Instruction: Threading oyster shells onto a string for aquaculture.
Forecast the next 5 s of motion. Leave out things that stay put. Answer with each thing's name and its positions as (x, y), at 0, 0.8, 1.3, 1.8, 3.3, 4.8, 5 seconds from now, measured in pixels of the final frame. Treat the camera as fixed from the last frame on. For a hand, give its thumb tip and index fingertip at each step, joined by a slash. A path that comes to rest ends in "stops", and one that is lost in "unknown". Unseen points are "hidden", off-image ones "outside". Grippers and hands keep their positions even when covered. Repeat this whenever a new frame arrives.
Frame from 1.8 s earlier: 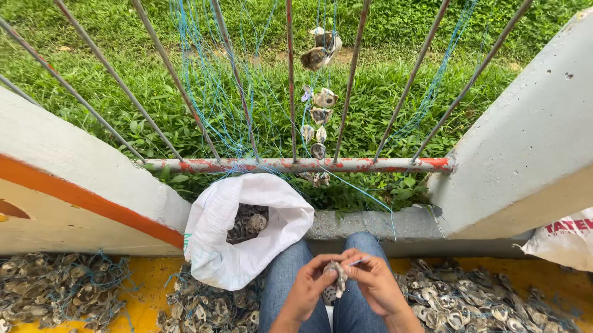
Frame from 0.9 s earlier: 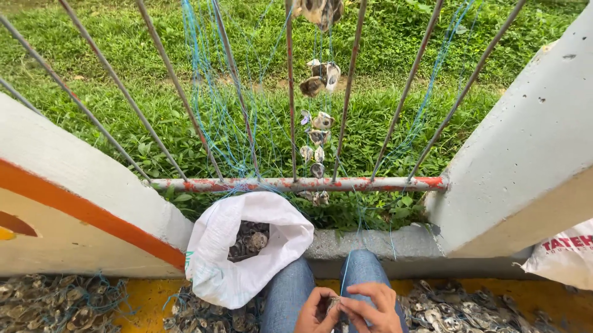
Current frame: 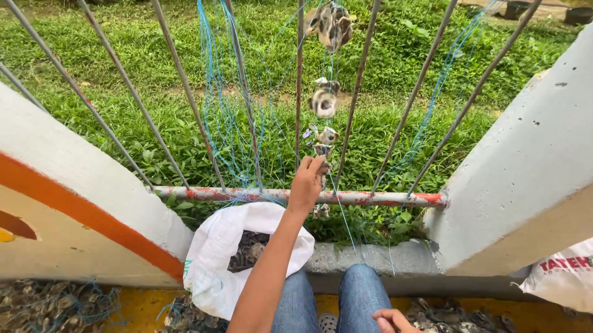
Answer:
grey oyster shell: (323, 169) (321, 175) (319, 175) (325, 177) (317, 176) (337, 146) (337, 146)
blue string threaded with shells: (347, 227) (354, 246) (355, 215) (332, 170) (322, 244) (346, 237) (345, 236)
left hand: (320, 171)/(324, 158) (317, 174)/(321, 162) (316, 175)/(320, 167) (326, 176)/(328, 168) (319, 176)/(318, 160) (262, 236)/(262, 230) (265, 229)/(263, 216)
right hand: (382, 319)/(378, 314) (388, 322)/(386, 322) (404, 262)/(405, 259) (332, 154)/(327, 155) (329, 298)/(326, 282) (345, 288)/(339, 287) (346, 298)/(341, 296)

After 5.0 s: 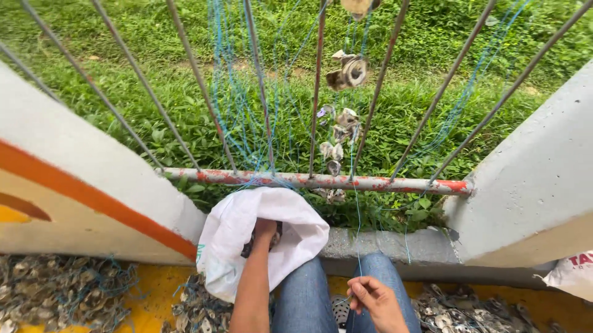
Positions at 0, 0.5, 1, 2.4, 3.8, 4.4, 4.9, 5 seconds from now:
white cupped oyster shell: hidden (267, 233) (316, 261) (327, 280) (337, 240) (340, 211) stops
blue string threaded with shells: (359, 222) (362, 221) (372, 216) (377, 213) (354, 265) (351, 244) stops
left hand: (275, 210)/(273, 197) (260, 218)/(254, 211) (314, 258)/(314, 239) (327, 272)/(330, 267) (341, 240)/(338, 229) (343, 216)/(345, 205) (336, 210)/(336, 199) (336, 210)/(338, 200)
right hand: (357, 285)/(352, 283) (354, 280)/(348, 279) (350, 272)/(353, 264) (357, 269)/(358, 265) (376, 304)/(372, 302) (364, 270)/(359, 260) stops

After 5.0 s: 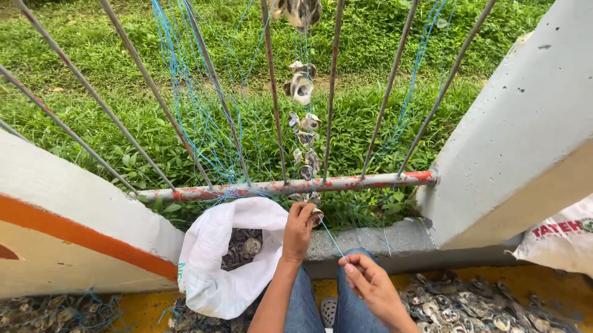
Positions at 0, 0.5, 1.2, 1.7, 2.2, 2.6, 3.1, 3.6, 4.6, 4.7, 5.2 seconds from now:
white cupped oyster shell: (316, 216) (317, 222) (299, 225) (297, 225) (307, 227) (303, 235) (287, 229) (289, 216) stops
beige oyster shell: (252, 247) (252, 247) (252, 247) (252, 247) (252, 247) (252, 247) (252, 247) (252, 247) (256, 241) (259, 246) (266, 261)
blue string threaded with shells: (334, 240) (334, 235) (314, 193) (323, 214) (327, 244) (328, 248) (326, 261) (333, 235) (342, 241) (340, 235) (331, 233)
left hand: (313, 214)/(313, 203) (316, 217)/(315, 207) (313, 212)/(312, 208) (313, 212)/(310, 205) (323, 219)/(324, 208) (327, 223)/(329, 213) (310, 212)/(308, 204) (327, 292)/(332, 291) (257, 235)/(253, 234) (253, 238)/(252, 237) (256, 246)/(267, 244)
right hand: (348, 264)/(341, 263) (348, 259)/(344, 254) (320, 193)/(314, 200) (337, 226)/(332, 219) (337, 284)/(332, 266) (337, 283)/(332, 267) (333, 288)/(330, 285) (332, 278)/(326, 276) (334, 293)/(334, 289) (334, 289)/(334, 287) (328, 280)/(327, 279)

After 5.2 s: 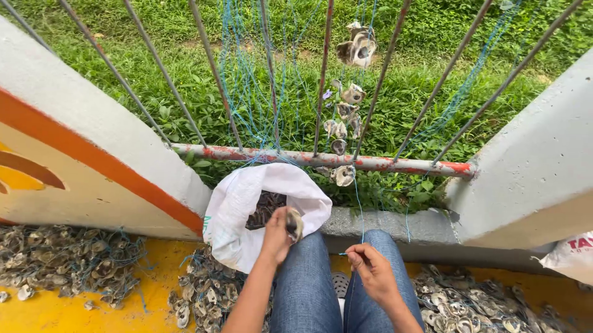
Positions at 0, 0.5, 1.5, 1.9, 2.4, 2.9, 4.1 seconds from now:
beige oyster shell: (294, 225) (337, 247) (351, 255) (354, 257) (354, 249) (360, 235) (355, 248)
blue string threaded with shells: (360, 211) (376, 203) (367, 206) (364, 206) (369, 203) (377, 200) (339, 201)
left hand: (282, 209)/(293, 210) (336, 229)/(347, 231) (344, 252)/(347, 247) (341, 254)/(346, 247) (329, 240)/(336, 243) (346, 228)/(351, 226) (349, 233)/(348, 234)
right hand: (350, 255)/(349, 253) (357, 243)/(359, 236) (359, 250)/(354, 241) (361, 247)/(357, 241) (364, 238)/(358, 228) (367, 228)/(361, 219) (356, 239)/(358, 234)

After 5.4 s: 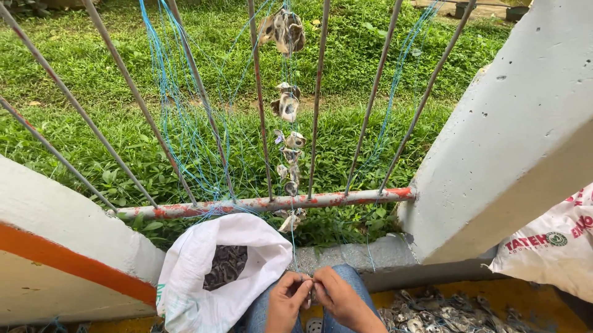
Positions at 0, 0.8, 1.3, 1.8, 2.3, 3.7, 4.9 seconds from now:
beige oyster shell: (308, 294) (305, 300) (314, 285) (306, 298) (294, 290) (290, 290) (309, 292)
blue string threaded with shells: (294, 250) (293, 253) (296, 245) (299, 250) (304, 249) (316, 252) (327, 242)
left hand: (308, 283)/(309, 283) (307, 285)/(310, 289) (311, 270)/(308, 277) (306, 284)/(302, 279) (295, 283)/(295, 276) (292, 284)/(289, 281) (306, 297)/(300, 281)
right hand: (316, 288)/(315, 281) (321, 299)/(314, 293) (329, 282)/(327, 282) (313, 289)/(305, 281) (310, 279)/(304, 273) (317, 285)/(315, 282) (317, 269)/(322, 269)

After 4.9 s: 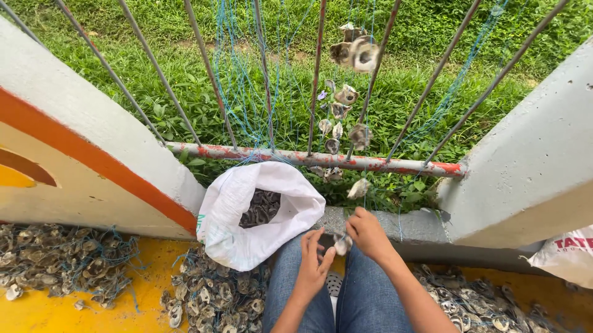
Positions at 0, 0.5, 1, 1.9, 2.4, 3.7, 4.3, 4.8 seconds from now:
beige oyster shell: (342, 244) (339, 180) stops
blue string threaded with shells: (364, 201) (337, 164) stops
white sack of shells: (258, 214) (258, 212) (245, 200) (256, 213) stops
bare blue string: hidden hidden hidden hidden hidden outside (401, 136) (350, 151)
left hand: (333, 249)/(329, 233) (275, 238)/(280, 225) (224, 199)/(227, 170) (228, 197)/(223, 195) (244, 213)/(238, 205) outside (208, 226)/(212, 230) unknown
right hand: (346, 225)/(351, 226) (331, 204)/(322, 193) (314, 233)/(302, 226) (342, 283)/(338, 278) (340, 273)/(335, 268) (378, 11)/(366, 6) (414, 254)/(405, 249) (356, 269)/(353, 268)

